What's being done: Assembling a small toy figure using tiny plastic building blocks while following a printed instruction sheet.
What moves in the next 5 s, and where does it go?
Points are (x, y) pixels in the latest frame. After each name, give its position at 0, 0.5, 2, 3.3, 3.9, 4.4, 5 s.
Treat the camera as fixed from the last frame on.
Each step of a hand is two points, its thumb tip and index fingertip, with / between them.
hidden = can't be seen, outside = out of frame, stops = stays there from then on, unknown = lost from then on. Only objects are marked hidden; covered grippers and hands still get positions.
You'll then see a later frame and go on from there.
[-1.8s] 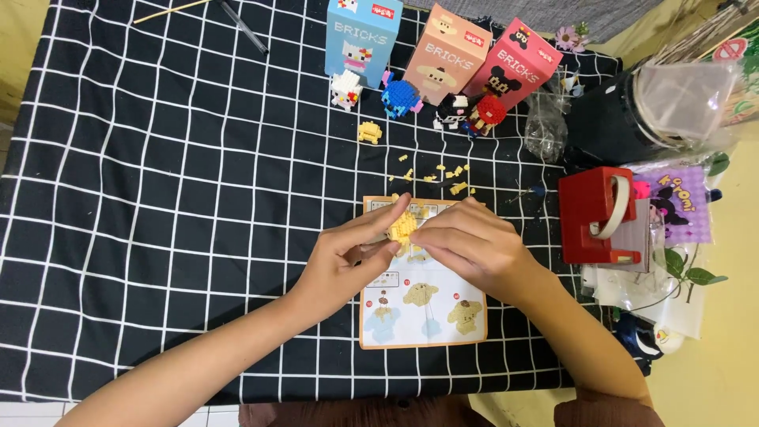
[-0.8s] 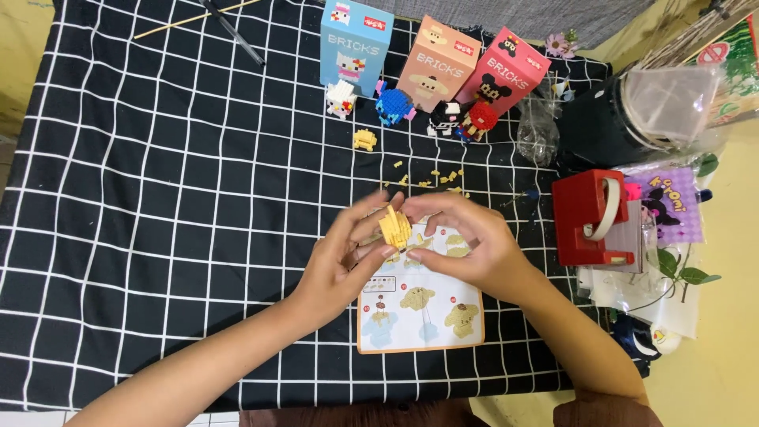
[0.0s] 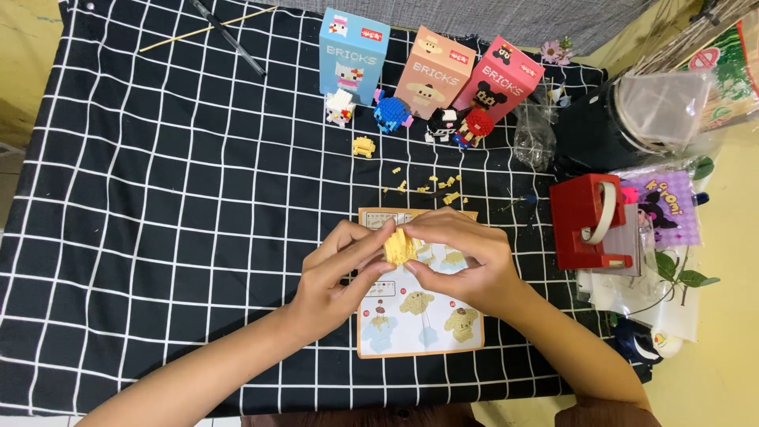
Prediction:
yellow brick figure head with long ears: (400, 247) (396, 234) (417, 275) (408, 263) (411, 262) (409, 257) (413, 285)
left hand: (388, 264)/(389, 222) (389, 251)/(387, 199) (418, 304)/(409, 268) (405, 283)/(402, 256) (408, 284)/(404, 257) (405, 275)/(402, 256) (401, 287)/(394, 274)
right hand: (406, 262)/(402, 230) (408, 253)/(400, 214) (434, 297)/(434, 291) (422, 286)/(410, 242) (419, 281)/(412, 249) (416, 276)/(411, 245) (430, 284)/(422, 255)

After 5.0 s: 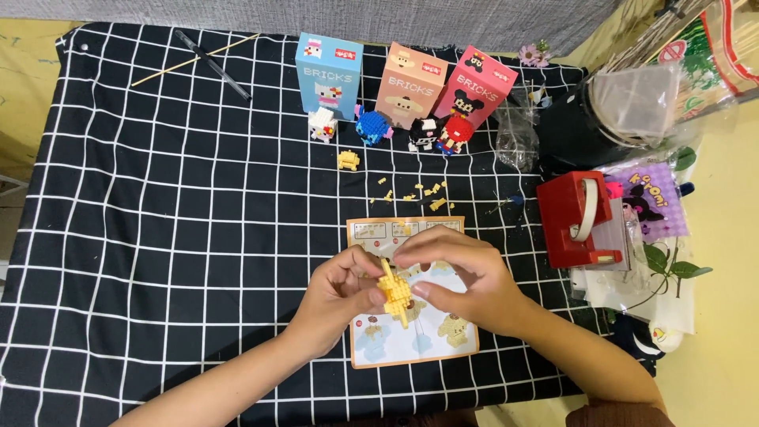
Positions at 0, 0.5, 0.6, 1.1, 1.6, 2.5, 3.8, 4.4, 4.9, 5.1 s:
yellow brick figure head with long ears: (395, 291) (393, 270) (394, 262) (393, 244) (404, 260) (402, 263) (380, 250) (359, 224) (355, 218) (367, 233)
left hand: (385, 294)/(378, 281) (391, 281)/(389, 247) (391, 275)/(395, 244) (394, 261)/(392, 227) (408, 279)/(389, 227) (405, 276)/(401, 244) (387, 273)/(382, 232) (368, 244)/(359, 206) (364, 238)/(355, 200) (376, 255)/(368, 212)
right hand: (410, 289)/(399, 261) (397, 284)/(383, 260) (403, 273)/(385, 250) (408, 255)/(395, 225) (416, 267)/(408, 242) (411, 279)/(408, 246) (431, 240)/(436, 246) (416, 255)/(408, 252) (410, 273)/(408, 272) (411, 281)/(407, 282)

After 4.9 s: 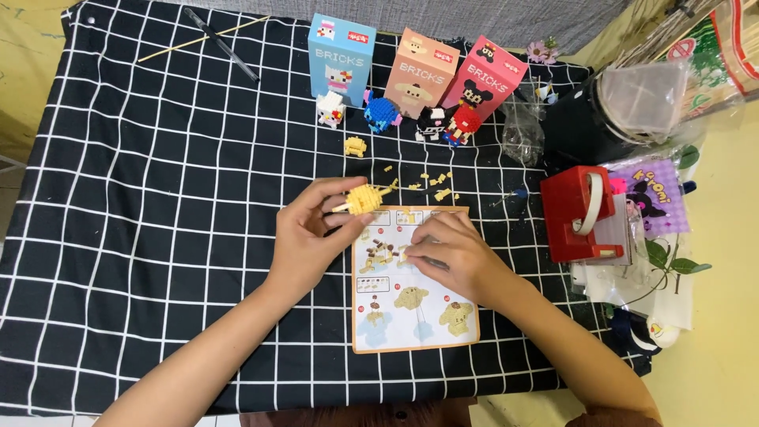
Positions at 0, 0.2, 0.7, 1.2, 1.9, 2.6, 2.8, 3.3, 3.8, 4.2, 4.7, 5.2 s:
yellow brick figure head with long ears: (363, 199) (374, 214) (392, 242) (387, 237) (387, 238) (388, 236) (388, 236) (387, 245) (395, 254) (395, 253) (385, 237) (389, 242)
left hand: (372, 220)/(363, 182) (382, 237)/(376, 194) (395, 260)/(398, 225) (391, 255)/(394, 220) (393, 253)/(397, 219) (392, 254)/(393, 219) (392, 252)/(393, 217) (395, 258)/(400, 227) (401, 268)/(405, 238) (400, 268)/(404, 238) (391, 256)/(389, 221) (394, 258)/(394, 225)
right hand: (413, 260)/(411, 259) (414, 269)/(409, 269) (423, 252)/(412, 254) (407, 248)/(395, 248) (408, 242)/(400, 240) (409, 247)/(401, 245) (410, 246)/(400, 243) (409, 248)/(404, 251) (408, 267)/(397, 191) (401, 271)/(392, 193) (394, 244)/(386, 186) (394, 255)/(390, 191)

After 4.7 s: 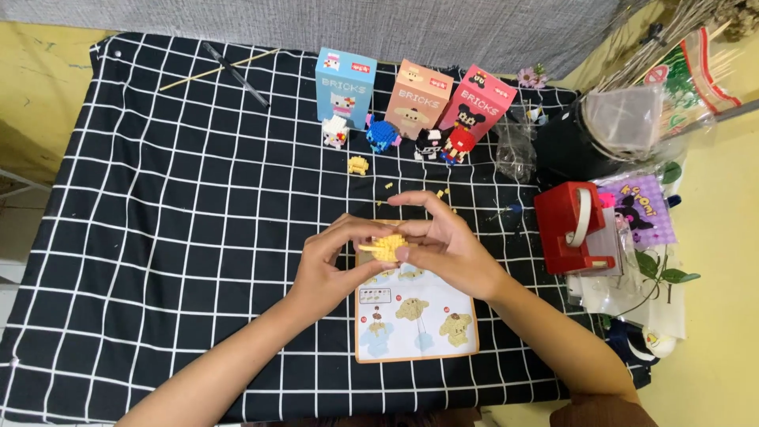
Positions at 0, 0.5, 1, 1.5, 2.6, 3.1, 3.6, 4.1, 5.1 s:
yellow brick figure head with long ears: (388, 248) (392, 253) (397, 249) (397, 250) (390, 268) (384, 260) (361, 230) (327, 207) (360, 248)
left hand: (394, 266)/(391, 233) (397, 267)/(396, 236) (398, 268)/(397, 234) (401, 272)/(400, 237) (394, 284)/(394, 252) (385, 276)/(386, 243) (368, 245)/(365, 217) (332, 215)/(323, 193) (364, 259)/(338, 199)
right hand: (396, 254)/(388, 201) (396, 265)/(392, 205) (433, 253)/(422, 218) (454, 228)/(447, 222) (424, 283)/(416, 256) (418, 270)/(413, 257) (423, 265)/(421, 267) (420, 265)/(418, 268) (418, 265)/(414, 267)

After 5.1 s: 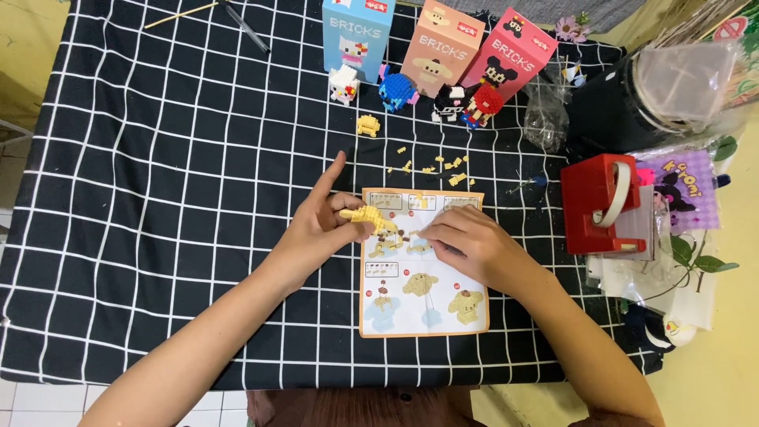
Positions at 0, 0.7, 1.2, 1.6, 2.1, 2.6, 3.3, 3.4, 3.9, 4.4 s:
yellow brick figure head with long ears: (368, 218) (370, 213) (373, 213) (371, 211) (368, 207) (368, 207) (372, 208) (373, 209) (381, 222) (400, 238)
left hand: (371, 231)/(345, 163) (378, 231)/(383, 203) (378, 234)/(381, 203) (380, 226)/(382, 201) (370, 223)/(376, 196) (370, 221)/(373, 192) (374, 224)/(360, 175) (378, 227)/(380, 196) (386, 243)/(390, 206) (397, 255)/(405, 221)
right hand: (430, 240)/(425, 241) (428, 240)/(424, 240) (428, 240)/(424, 240) (429, 240)/(424, 240) (424, 244)/(421, 246) (495, 186)/(473, 174) (474, 191)/(467, 186) (471, 190)/(468, 190) (420, 246)/(415, 248) (414, 259)/(411, 220)

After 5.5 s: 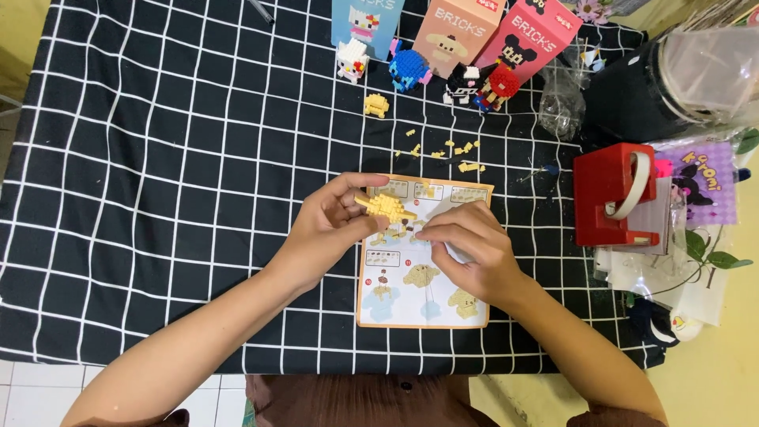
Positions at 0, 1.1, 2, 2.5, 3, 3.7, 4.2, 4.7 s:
yellow brick figure head with long ears: (385, 208) (367, 192) (383, 199) (384, 217) (361, 214) (361, 219) stops
left hand: (386, 223)/(386, 183) (374, 207)/(371, 176) (391, 224)/(381, 180) (392, 246)/(381, 195) (342, 199)/(378, 205) (346, 191)/(381, 203) stops
right hand: (434, 232)/(418, 239) (438, 218)/(428, 215) (427, 230)/(422, 228) stops

